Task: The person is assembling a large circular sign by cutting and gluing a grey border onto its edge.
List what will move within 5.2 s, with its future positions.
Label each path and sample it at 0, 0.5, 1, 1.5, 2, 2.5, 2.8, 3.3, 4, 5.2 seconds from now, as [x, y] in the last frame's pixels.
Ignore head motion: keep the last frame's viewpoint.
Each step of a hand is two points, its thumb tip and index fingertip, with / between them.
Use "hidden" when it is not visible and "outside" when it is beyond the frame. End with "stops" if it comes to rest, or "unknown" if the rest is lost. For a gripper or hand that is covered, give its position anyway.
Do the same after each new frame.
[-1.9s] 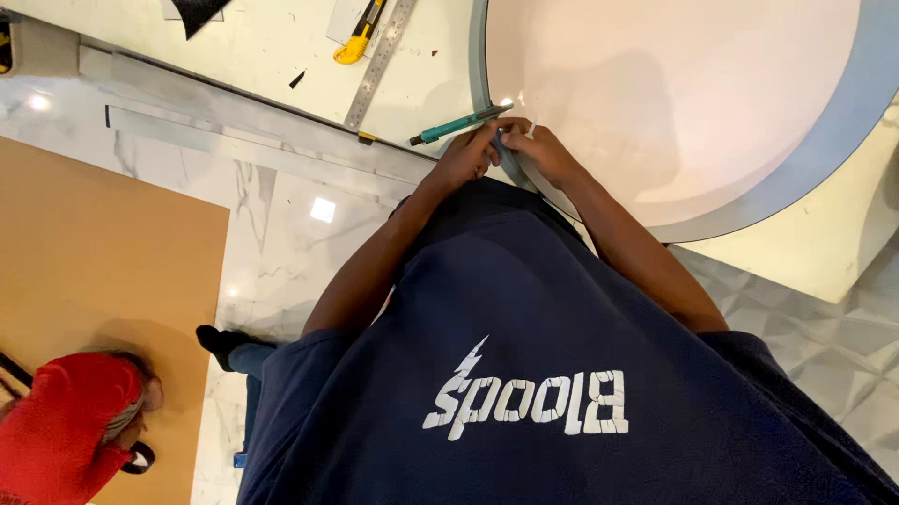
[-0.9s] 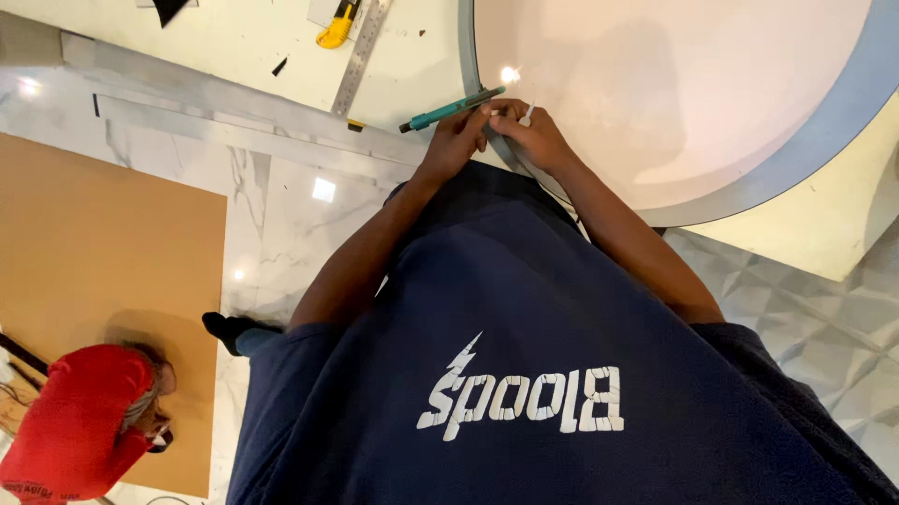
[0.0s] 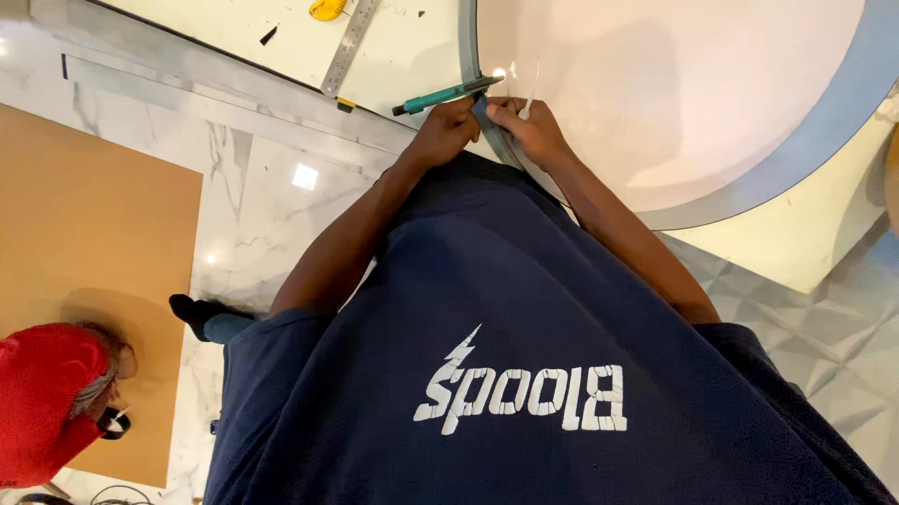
small white glue bottle: [525, 109] [526, 106] [528, 108] [531, 107] [529, 106] [528, 109] [529, 110] [536, 108] [532, 103] [538, 126]
left hand: [469, 126]/[471, 136] [476, 127]/[480, 133] [479, 110]/[486, 132] [490, 96]/[496, 120] [484, 91]/[490, 98] [489, 93]/[480, 134] [474, 97]/[476, 133] [470, 98]/[484, 124] [467, 113]/[478, 93] [472, 130]/[491, 111]
right hand: [489, 110]/[513, 129] [482, 103]/[504, 119] [484, 102]/[509, 125] [483, 105]/[509, 125] [487, 105]/[507, 119] [476, 105]/[487, 119] [476, 101]/[497, 121] [497, 92]/[486, 106] [497, 96]/[490, 107] [515, 127]/[526, 136]

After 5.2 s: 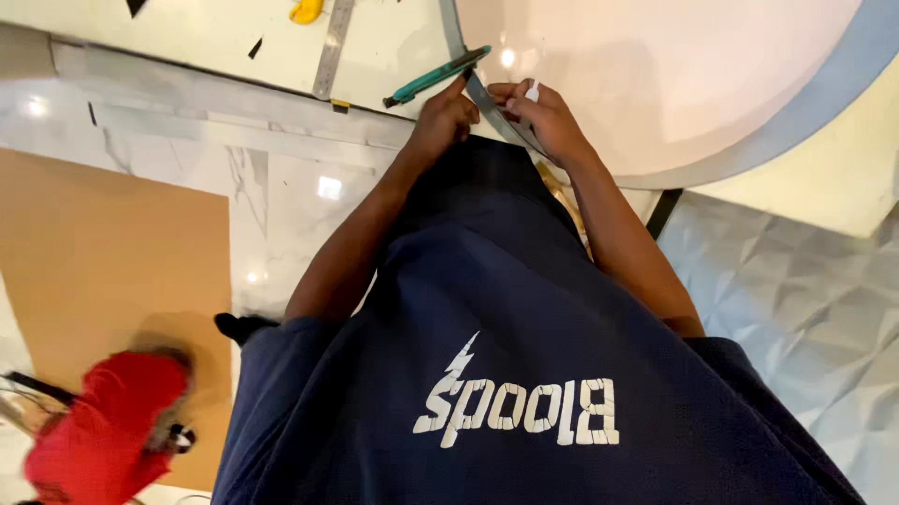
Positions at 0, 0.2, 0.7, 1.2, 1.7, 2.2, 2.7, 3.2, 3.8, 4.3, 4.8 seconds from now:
small white glue bottle: [531, 97] [514, 84] [512, 71] [506, 71] [506, 68] [509, 71] [534, 92] [580, 90] [572, 81] [561, 73] [558, 67]
left hand: [464, 112]/[483, 89] [460, 114]/[460, 75] [470, 105]/[469, 71] [474, 110]/[496, 75] [460, 116]/[481, 74] [455, 111]/[480, 78] [456, 108]/[473, 71] [457, 103]/[479, 70] [456, 101]/[480, 71] [459, 103]/[481, 73] [453, 102]/[473, 77]
right hand: [507, 102]/[520, 109] [491, 90]/[498, 100] [503, 89]/[510, 86] [490, 91]/[501, 100] [492, 82]/[504, 80] [489, 83]/[493, 83] [527, 102]/[519, 88] [573, 91]/[566, 95] [568, 84]/[565, 74] [555, 78]/[553, 68] [554, 73]/[549, 68]

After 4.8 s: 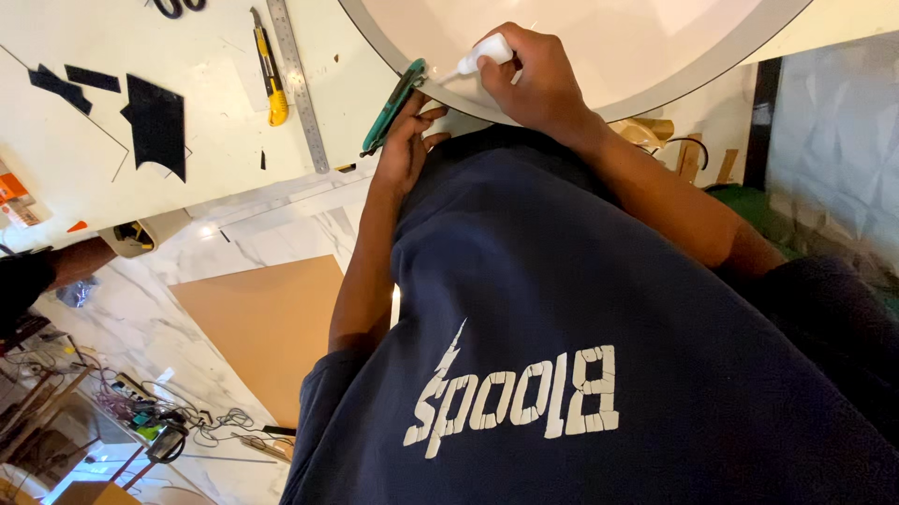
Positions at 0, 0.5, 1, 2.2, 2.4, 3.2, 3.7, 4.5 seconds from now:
small white glue bottle: [487, 53] [492, 47] [492, 47] [534, 32] [524, 43] [455, 55] [458, 58] [466, 64]
left hand: [425, 126]/[436, 90] [426, 125]/[435, 91] [426, 122]/[434, 90] [426, 124]/[434, 93] [427, 126]/[437, 97] [432, 129]/[435, 86] [438, 136]/[440, 97] [447, 127]/[443, 83]
right hand: [485, 63]/[480, 58] [489, 54]/[489, 56] [489, 53]/[490, 57] [529, 39]/[519, 35] [509, 51]/[521, 37] [451, 81]/[435, 77] [450, 70]/[440, 69] [454, 67]/[441, 71]

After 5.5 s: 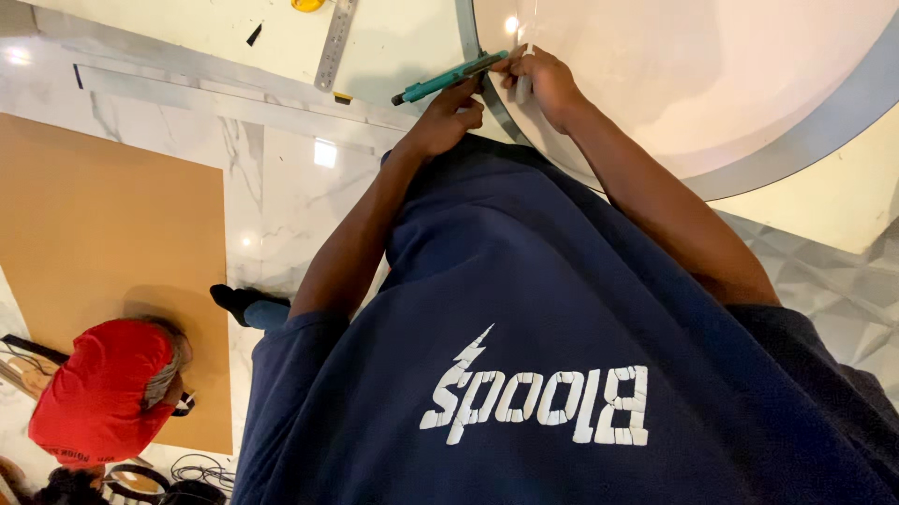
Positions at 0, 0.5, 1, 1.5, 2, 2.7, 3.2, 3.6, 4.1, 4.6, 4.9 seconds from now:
small black plastic piece: [479, 84] [479, 84] [478, 81] [479, 78] [481, 78] [479, 83] [483, 78] [486, 80] [499, 91] [533, 145] [522, 127]
left hand: [475, 116]/[495, 88] [476, 115]/[499, 93] [473, 116]/[483, 77] [468, 116]/[478, 72] [475, 117]/[484, 76] [472, 116]/[489, 92] [474, 118]/[489, 90] [480, 104]/[489, 98] [505, 122]/[483, 121] [526, 172]/[511, 160] [509, 145]/[517, 131]
right hand: [520, 72]/[498, 68] [518, 72]/[500, 67] [518, 71]/[499, 62] [517, 68]/[501, 65] [520, 70]/[496, 65] [519, 69]/[496, 66] [520, 65]/[503, 64] [520, 67]/[500, 63] [519, 68]/[501, 63] [518, 70]/[517, 69] [519, 74]/[513, 75]

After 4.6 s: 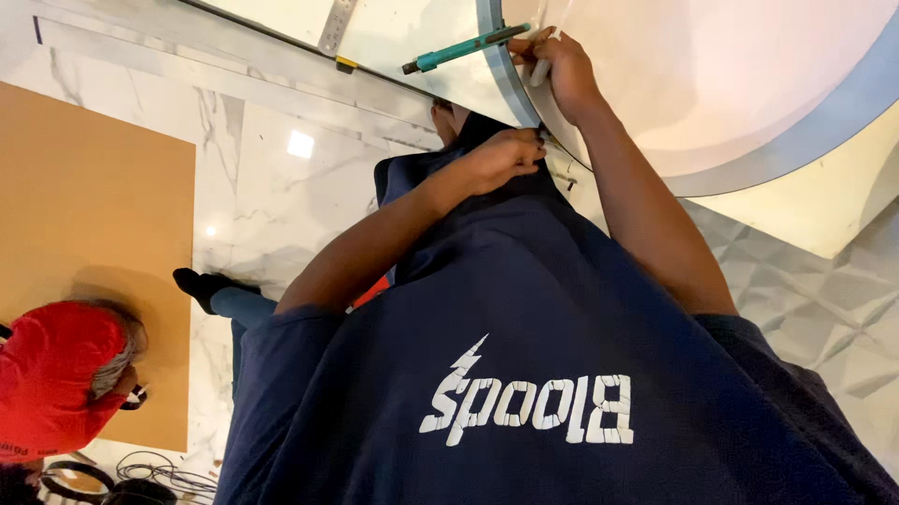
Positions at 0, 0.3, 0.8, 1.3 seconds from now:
small black plastic piece: [541, 135] [525, 119] [498, 70] [493, 58]
left hand: [531, 161]/[517, 148] [511, 135]/[519, 122] [496, 88]/[505, 67] [492, 95]/[490, 39]
right hand: [535, 54]/[534, 53] [536, 58]/[530, 59] [537, 53]/[506, 43] [538, 55]/[509, 50]

